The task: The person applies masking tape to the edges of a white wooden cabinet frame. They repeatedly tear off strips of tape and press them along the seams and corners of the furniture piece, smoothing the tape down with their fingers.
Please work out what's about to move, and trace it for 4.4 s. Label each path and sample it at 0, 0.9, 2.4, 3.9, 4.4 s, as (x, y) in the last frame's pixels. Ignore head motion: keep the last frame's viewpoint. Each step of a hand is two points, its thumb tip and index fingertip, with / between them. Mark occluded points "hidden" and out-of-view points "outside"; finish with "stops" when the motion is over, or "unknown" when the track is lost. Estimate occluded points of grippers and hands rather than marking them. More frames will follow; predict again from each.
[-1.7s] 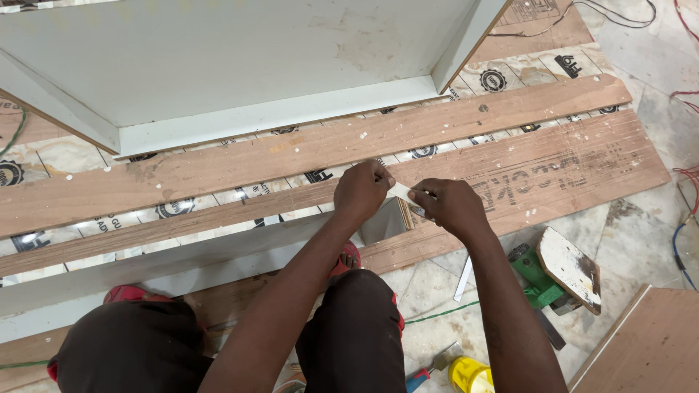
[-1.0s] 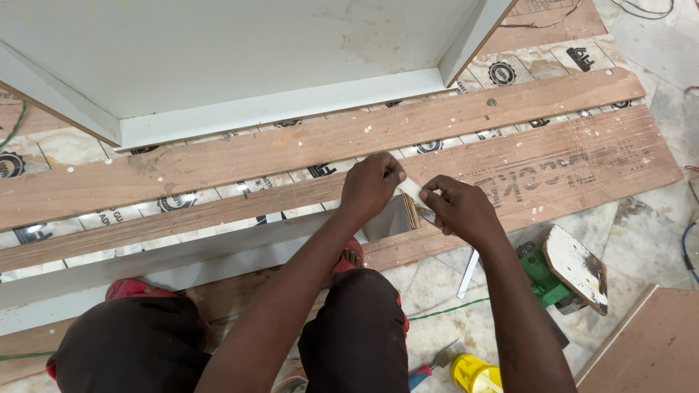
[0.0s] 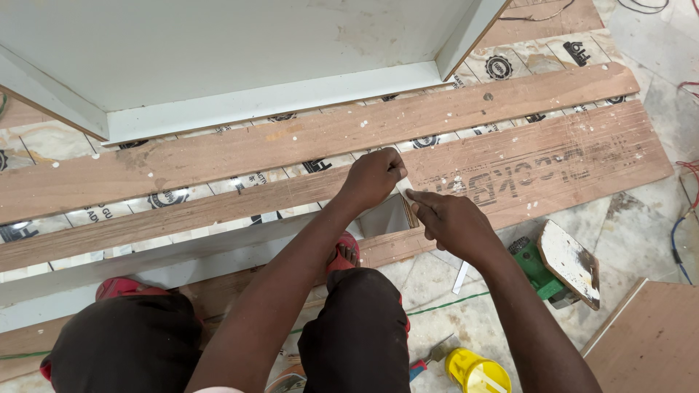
left hand: (404, 172)/(399, 172) (405, 174)/(398, 174) (397, 180)/(396, 179) (414, 191)/(400, 179) (416, 195)/(401, 183)
right hand: (413, 207)/(407, 194) (406, 208)/(404, 200) (411, 208)/(408, 202) (424, 197)/(425, 203) (422, 195)/(420, 211)

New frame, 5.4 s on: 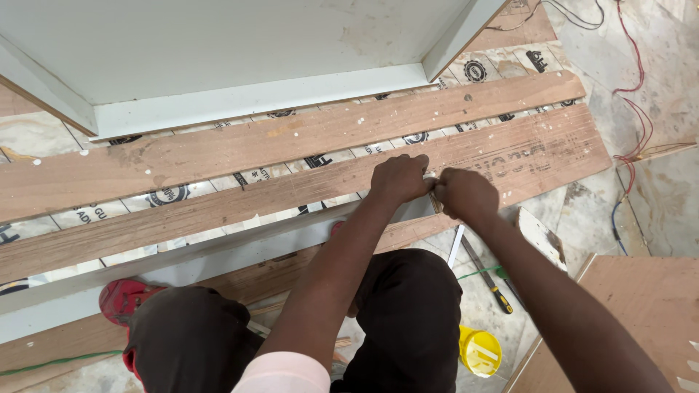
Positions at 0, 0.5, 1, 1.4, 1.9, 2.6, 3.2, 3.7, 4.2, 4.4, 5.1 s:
roll of masking tape: hidden hidden (490, 172) (500, 175) (507, 173) (510, 171) (509, 168) (499, 168) (492, 171) (486, 169) (504, 177)
strip of masking tape: (430, 176) (427, 176) (415, 184) (414, 178) (415, 180) (412, 176) (413, 176) (414, 178) (411, 179) (411, 178) (416, 181)
left hand: (434, 185)/(420, 174) (432, 182)/(416, 170) (424, 203)/(406, 175) (411, 176)/(402, 174) (415, 175)/(401, 171) (407, 178)/(403, 168) (407, 179)/(405, 167) (412, 175)/(403, 172) (411, 173)/(399, 168) (414, 173)/(399, 169) (408, 176)/(415, 175)
right hand: (440, 185)/(444, 190) (431, 218)/(436, 215) (525, 155)/(523, 151) (533, 160)/(532, 157) (539, 159)/(538, 158) (540, 157)/(542, 153) (538, 152)/(536, 149) (528, 151)/(525, 145) (518, 152)/(516, 147) (511, 150)/(509, 147) (531, 161)/(528, 157)

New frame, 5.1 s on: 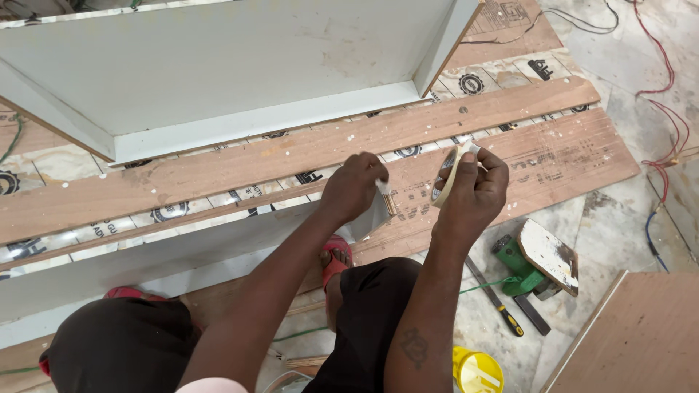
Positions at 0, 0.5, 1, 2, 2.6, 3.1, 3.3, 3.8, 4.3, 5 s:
roll of masking tape: (450, 174) (441, 171) (440, 171) (440, 170) (439, 170) stops
left hand: (374, 182)/(382, 180) (376, 198)/(390, 188) (373, 197)/(390, 186) (378, 200)/(390, 188) (372, 188)/(383, 186) (377, 187)/(384, 184) (374, 190)/(380, 184) (368, 189)/(385, 184) (368, 188)/(390, 163) (377, 173)/(369, 178)
right hand: (472, 154)/(472, 151) (463, 149)/(464, 146) (462, 149)/(462, 146) (461, 149)/(462, 145) (459, 148)/(460, 146) (451, 146)/(453, 143) stops

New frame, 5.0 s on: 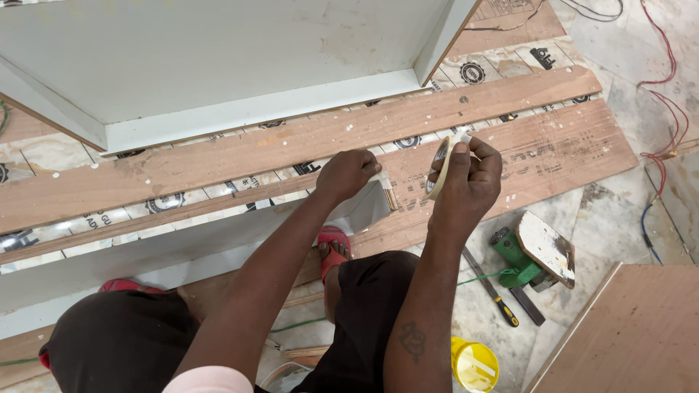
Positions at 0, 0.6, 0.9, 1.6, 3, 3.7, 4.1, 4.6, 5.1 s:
roll of masking tape: (442, 166) (442, 166) (445, 167) (418, 158) (402, 152) (399, 150) (396, 145) (387, 150) (349, 157)
left hand: (381, 168)/(373, 173) (386, 168)/(376, 171) (366, 150)/(357, 164) (360, 172)/(341, 191) (300, 212)/(288, 190) (309, 182)/(299, 186) (292, 161)/(279, 179) (281, 175)/(272, 182) (260, 190)/(246, 197)
right hand: (462, 144)/(464, 141) (464, 145)/(464, 141) (468, 145)/(469, 143) (439, 135)/(442, 132) (416, 125)/(419, 122) (413, 123)/(416, 120) (411, 117)/(412, 115) (399, 120)/(403, 119) (353, 129)/(355, 124)

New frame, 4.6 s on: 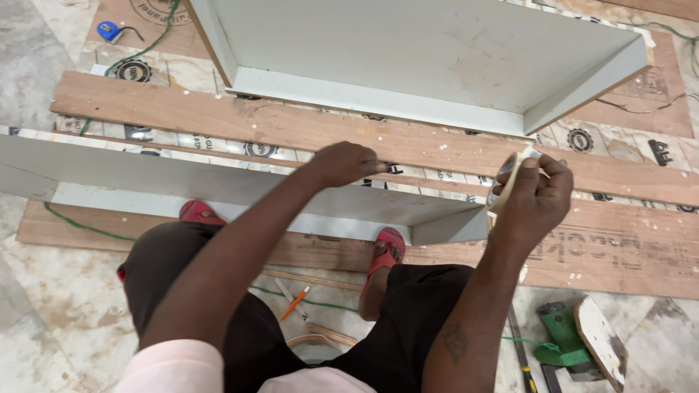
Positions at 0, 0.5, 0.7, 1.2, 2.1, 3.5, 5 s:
roll of masking tape: (506, 181) (464, 175) (451, 176) (453, 183) (448, 182) (448, 181) (504, 192)
left hand: (383, 168)/(368, 172) (359, 175)/(342, 177) (366, 175)/(347, 173) (371, 163)/(354, 171) (310, 190)/(305, 175) (274, 170)/(266, 164) (367, 183)/(362, 180)
right hand: (532, 159)/(534, 158) (481, 151)/(483, 147) (463, 152)/(465, 149) (465, 159)/(467, 155) (457, 159)/(461, 156) (454, 158)/(460, 156) (512, 175)/(525, 171)

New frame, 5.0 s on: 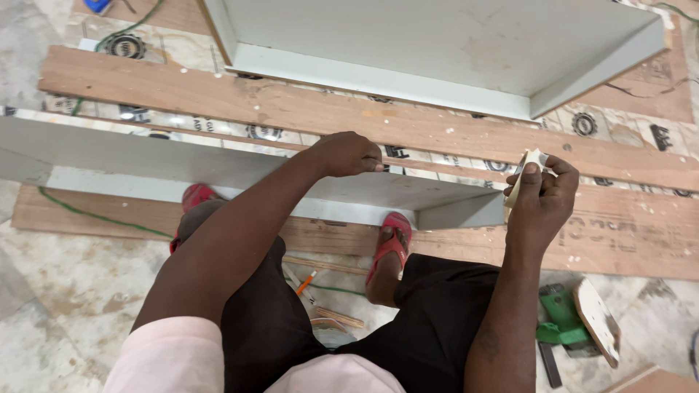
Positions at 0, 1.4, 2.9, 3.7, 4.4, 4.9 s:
roll of masking tape: (522, 181) (485, 159) (474, 173) (435, 287) (502, 245) hidden
left hand: (381, 169)/(374, 166) (487, 163)/(477, 152) (470, 157)/(475, 143) (367, 187)/(368, 164) (370, 178)/(368, 160) (372, 185)/(372, 158)
right hand: (532, 165)/(543, 161) (479, 174)/(499, 144) (476, 181)/(494, 152) (433, 295)/(435, 292) (536, 217)/(540, 211) (407, 154)/(406, 143)

